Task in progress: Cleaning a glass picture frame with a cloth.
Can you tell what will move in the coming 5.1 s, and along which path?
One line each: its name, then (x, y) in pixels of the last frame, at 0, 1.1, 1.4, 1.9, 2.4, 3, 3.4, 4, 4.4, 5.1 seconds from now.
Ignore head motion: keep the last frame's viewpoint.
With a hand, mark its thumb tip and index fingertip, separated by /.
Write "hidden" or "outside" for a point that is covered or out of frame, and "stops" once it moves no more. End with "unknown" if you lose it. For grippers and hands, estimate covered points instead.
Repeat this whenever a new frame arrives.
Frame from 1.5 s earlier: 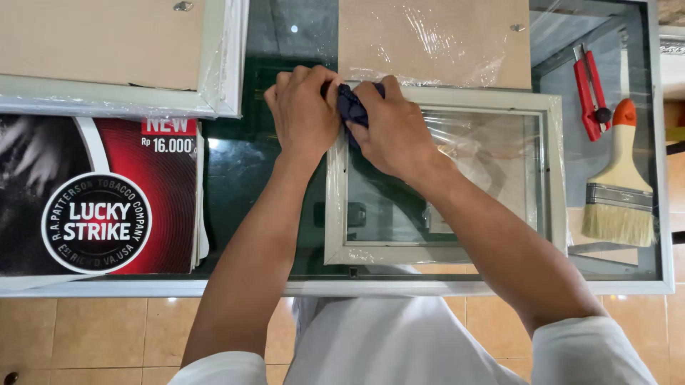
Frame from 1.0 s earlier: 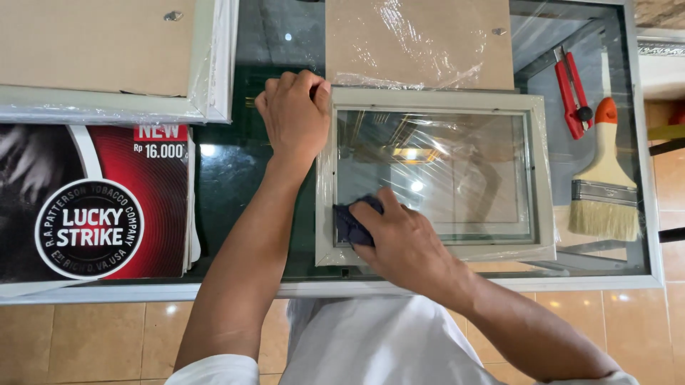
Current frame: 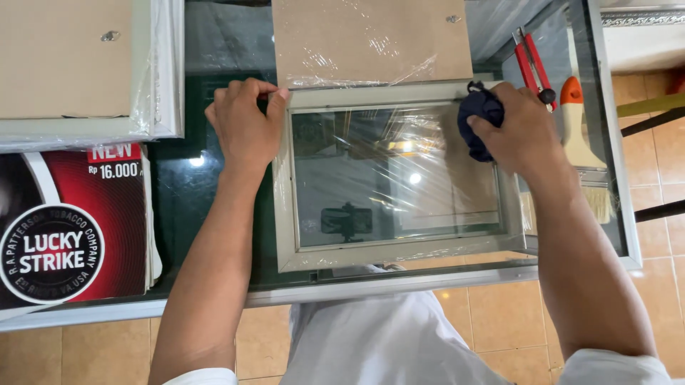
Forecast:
dark blue cloth: (479, 118) (314, 216) (471, 195) (312, 185) (471, 175) (301, 165) (479, 152) (291, 112) (310, 233) (370, 125)
left hand: (283, 92)/(273, 97) (295, 98)/(273, 96) (297, 100)/(275, 98) (293, 99)/(271, 96) (297, 98)/(274, 96) (297, 100)/(274, 97) (297, 100)/(275, 99) (275, 92)/(273, 102) stops
right hand: (480, 124)/(492, 103) (328, 241)/(312, 204) (465, 211)/(478, 178) (312, 209)/(319, 175) (465, 182)/(484, 158) (308, 190)/(312, 159) (471, 161)/(497, 145) (295, 135)/(301, 113) (318, 257)/(312, 227) (368, 142)/(383, 120)

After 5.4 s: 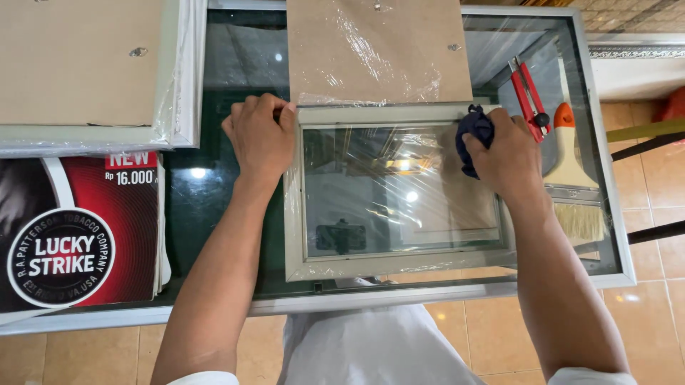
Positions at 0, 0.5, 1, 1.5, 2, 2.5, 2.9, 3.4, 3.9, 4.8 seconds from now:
dark blue cloth: (475, 137) (484, 229) (379, 207) (425, 180) (348, 157) (439, 142) (466, 181) (409, 209) (420, 182) (407, 150)
right hand: (470, 141)/(488, 128) (478, 249)/(486, 216) (373, 224)/(376, 193) (422, 190)/(427, 163) (341, 169)/(350, 141) (434, 153)/(448, 130) (457, 183)/(471, 161) (402, 222)/(409, 192) (408, 194)/(416, 165) (399, 164)/(409, 140)

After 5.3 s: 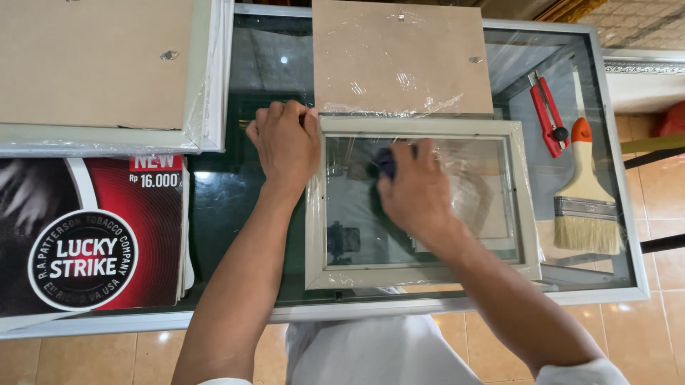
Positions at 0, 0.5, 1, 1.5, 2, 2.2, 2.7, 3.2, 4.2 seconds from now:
dark blue cloth: (390, 165) (341, 191) (503, 220) (327, 196) (497, 174) (406, 165) (466, 156) (342, 159) (388, 183)
right hand: (386, 180)/(396, 153) (344, 207)/(345, 180) (488, 228)/(502, 197) (328, 218)/(321, 180) (481, 182)/(502, 156) (392, 176)/(413, 145) (457, 163)/(470, 141) (341, 178)/(341, 152) (381, 197)/(392, 169)

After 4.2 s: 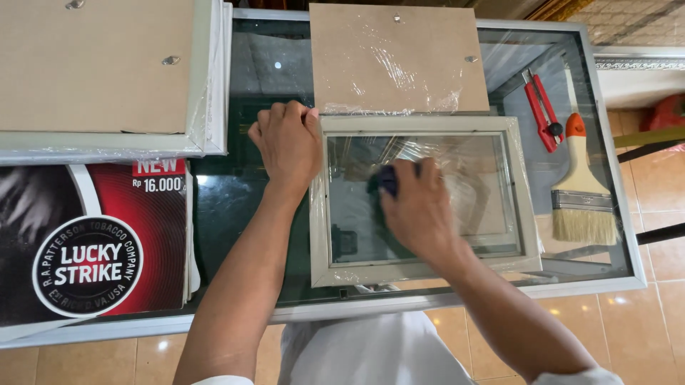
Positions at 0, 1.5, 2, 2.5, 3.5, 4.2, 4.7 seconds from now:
dark blue cloth: (391, 181) (428, 151) (487, 153) (500, 239) (465, 182) (486, 166) (335, 153)
right hand: (383, 196)/(394, 167) (427, 162)/(436, 140) (483, 159)/(495, 137) (519, 264)/(485, 236) (451, 193)/(471, 166) (478, 173)/(497, 154) (336, 171)/(338, 142)

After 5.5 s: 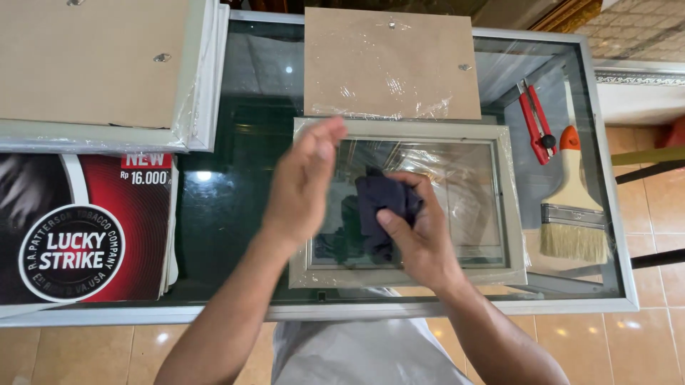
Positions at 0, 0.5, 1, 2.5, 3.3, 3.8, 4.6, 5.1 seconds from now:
dark blue cloth: (384, 212) (394, 247) (366, 217) (359, 149) (480, 157) (347, 151) (458, 163) (477, 170)
left hand: (325, 145)/(342, 121) (366, 242)/(381, 183) (356, 224)/(334, 173) (373, 167)/(358, 144) (494, 172)/(493, 136) (362, 161)/(344, 141) (461, 169)/(448, 151) (482, 181)/(471, 166)
right hand: (382, 219)/(389, 178) (404, 228)/(375, 207) (411, 243)/(376, 202) (496, 143)/(502, 130) stops

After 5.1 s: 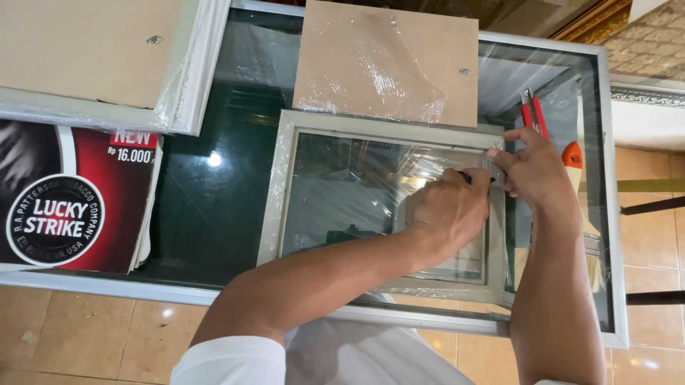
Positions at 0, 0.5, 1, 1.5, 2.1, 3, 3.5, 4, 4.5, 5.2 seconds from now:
dark blue cloth: (467, 181) (314, 168) (384, 175) (472, 195) (311, 195) (458, 231) (308, 221) (467, 214) (359, 210) (470, 210)
left hand: (471, 193)/(460, 176) (322, 172)/(301, 157) (387, 183)/(380, 160) (478, 199)/(474, 181) (317, 200)/(301, 176) (461, 252)/(472, 249) (304, 255)/(308, 258) (468, 248)/(458, 252) (351, 253)/(360, 255) (476, 244)/(468, 250)

